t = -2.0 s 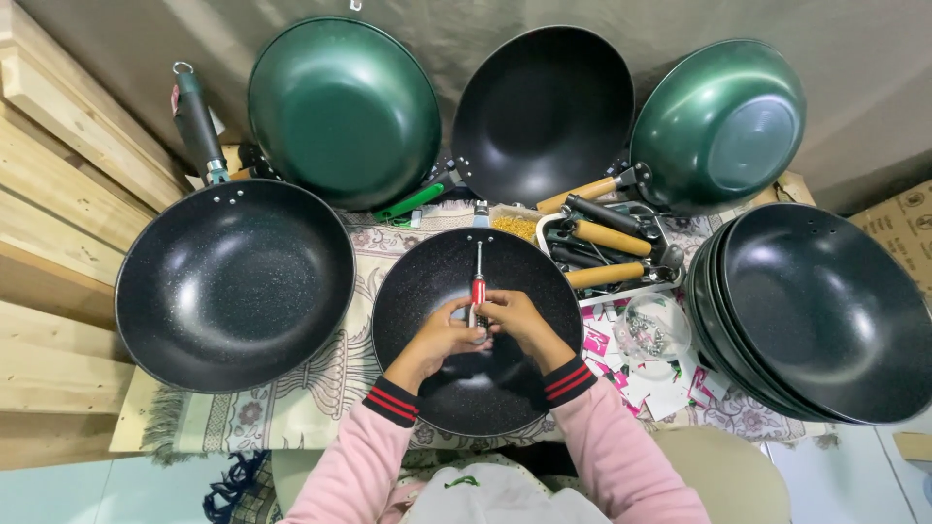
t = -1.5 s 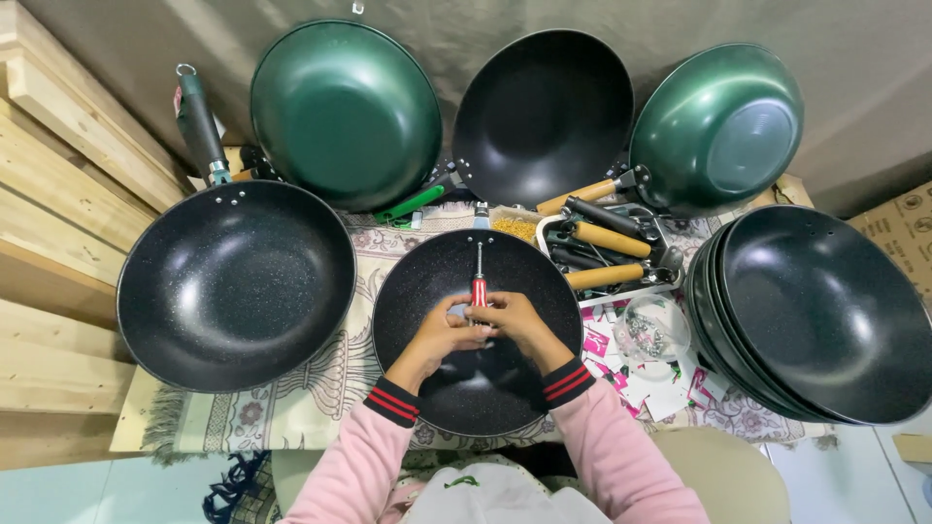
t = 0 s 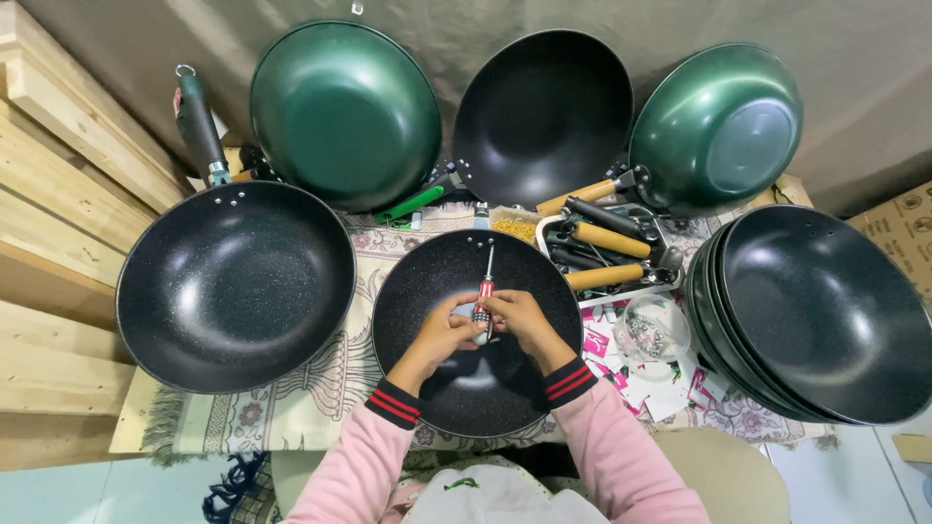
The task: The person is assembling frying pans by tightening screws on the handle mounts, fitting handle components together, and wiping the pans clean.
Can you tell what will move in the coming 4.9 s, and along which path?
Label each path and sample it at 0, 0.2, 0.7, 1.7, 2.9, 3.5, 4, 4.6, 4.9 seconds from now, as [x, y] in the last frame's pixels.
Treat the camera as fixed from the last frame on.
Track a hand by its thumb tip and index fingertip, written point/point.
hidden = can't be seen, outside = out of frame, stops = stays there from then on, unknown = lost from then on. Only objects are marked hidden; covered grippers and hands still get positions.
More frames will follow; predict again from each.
red flag-patterned screwdriver: [485, 291] [485, 290] [485, 290] [487, 289] [484, 286] [485, 285] [494, 284] [614, 292] [596, 308]
left hand: [485, 324]/[474, 295] [486, 326]/[474, 295] [485, 325]/[474, 295] [491, 332]/[475, 297] [489, 324]/[478, 292] [493, 321]/[476, 291] [498, 323]/[486, 284] [601, 341]/[603, 296] [595, 339]/[600, 305]
right hand: [480, 301]/[482, 300] [480, 302]/[483, 300] [481, 300]/[483, 298] [471, 303]/[479, 302] [478, 296]/[483, 296] [472, 299]/[482, 295] [481, 303]/[489, 291] [598, 297]/[617, 301] [594, 324]/[610, 315]

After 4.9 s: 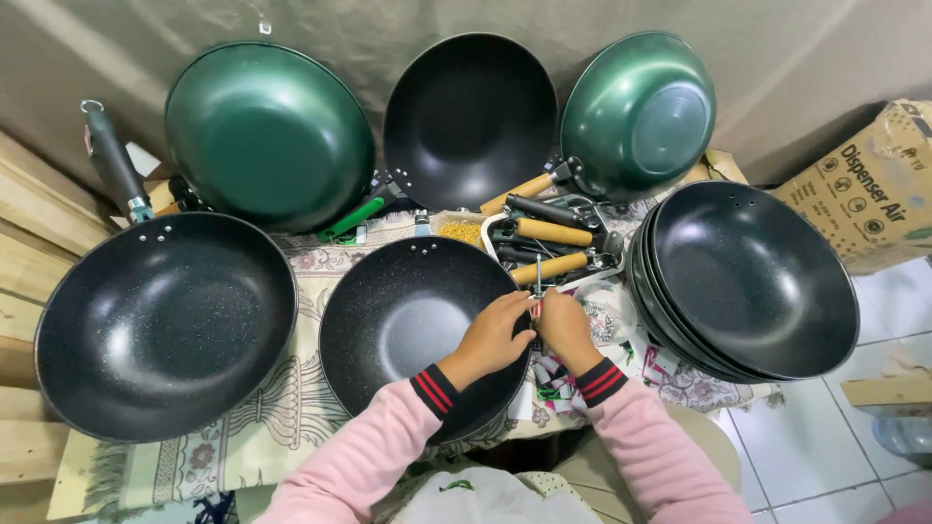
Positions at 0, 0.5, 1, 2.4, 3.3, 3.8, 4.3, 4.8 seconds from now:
black speckled pan with metal handle mount: [424, 339] [424, 343] [418, 351] [405, 348] stops
black tubular pan handle: [543, 213] [543, 213] [543, 213] [539, 206] [535, 201] [531, 275] [538, 302] [503, 272]
left hand: [533, 333]/[535, 299] [438, 270]/[410, 234] [458, 263]/[442, 234] [517, 233]/[507, 223] [517, 216]/[489, 197] [537, 272]/[533, 246] [544, 298]/[547, 276] [486, 264]/[463, 242]
right hand: [538, 318]/[553, 308] [519, 294]/[521, 290] [520, 312]/[523, 316] [547, 242]/[552, 239] [542, 211]/[543, 187] [519, 284]/[518, 251] [515, 293]/[516, 262] [522, 289]/[531, 256]

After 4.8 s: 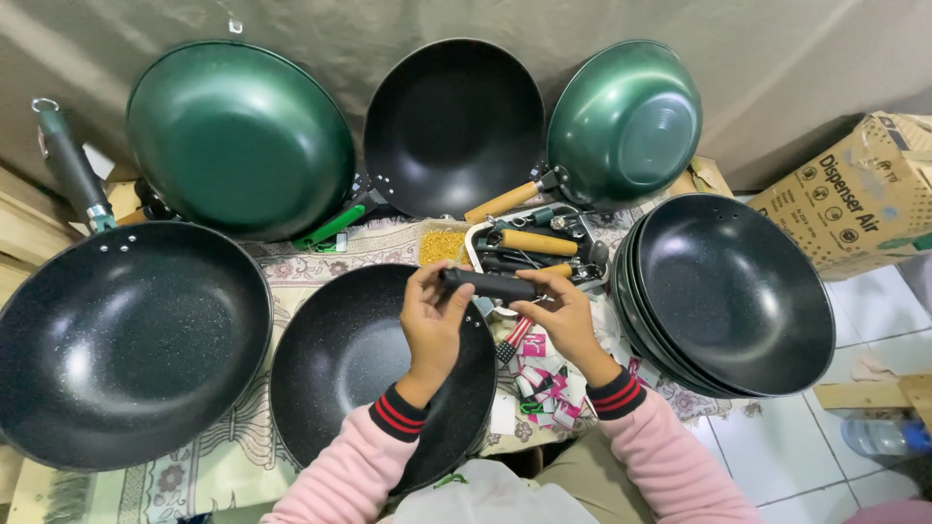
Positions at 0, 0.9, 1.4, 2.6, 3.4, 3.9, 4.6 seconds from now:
black speckled pan with metal handle mount: [383, 378] [383, 378] [386, 372] [384, 398] stops
black tubular pan handle: [489, 285] [498, 309] [558, 274] [526, 275] [512, 276] stops
left hand: [471, 284]/[448, 261] [478, 293]/[484, 285] [491, 305]/[482, 278] [492, 306]/[477, 296] [492, 310]/[476, 290] [496, 297]/[478, 289] [497, 310]/[486, 274]
right hand: [508, 307]/[518, 273] [489, 333]/[499, 303] [583, 254]/[591, 244] [548, 249]/[559, 248] [528, 258]/[538, 247] [545, 274]/[542, 266] [519, 297]/[533, 295]

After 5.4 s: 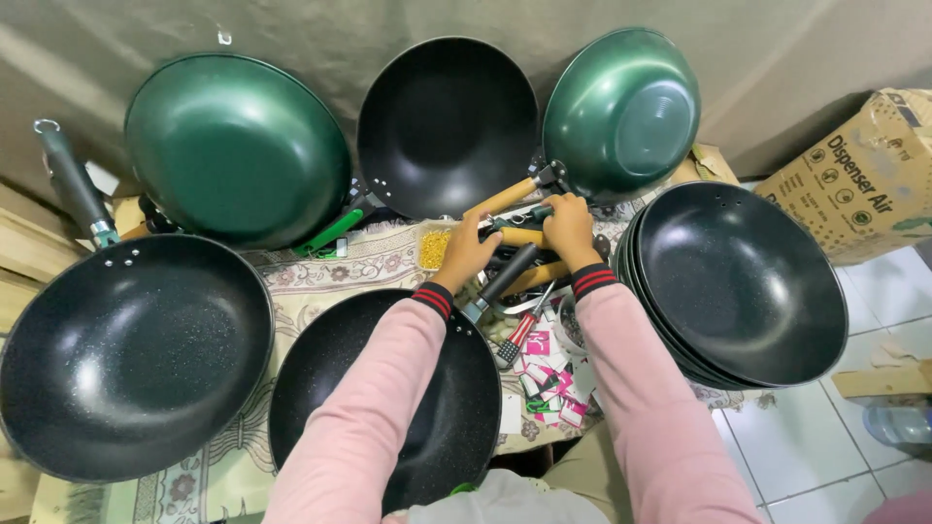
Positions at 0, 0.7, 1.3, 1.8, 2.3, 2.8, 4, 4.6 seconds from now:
black speckled pan with metal handle mount: [384, 405] [384, 405] [384, 405] [388, 410] [381, 442] [370, 472] stops
black tubular pan handle: [508, 272] [508, 272] [508, 272] [513, 282] [511, 309] [501, 326] stops
green end cap with long eye bolt: [542, 214] [538, 195] [533, 268] [580, 282] [599, 277] [612, 263] [534, 292] [533, 293]
left hand: [501, 234]/[489, 211] [501, 242]/[492, 220] [528, 286]/[536, 298] [518, 300]/[504, 272] [505, 336]/[479, 330] [497, 353]/[468, 355] stops
right hand: [551, 218]/[545, 207] [547, 208]/[538, 181] [541, 254]/[539, 228] [603, 246]/[581, 245] [636, 243]/[615, 239] [658, 238]/[641, 232] [539, 258]/[532, 260] [563, 264]/[551, 251]

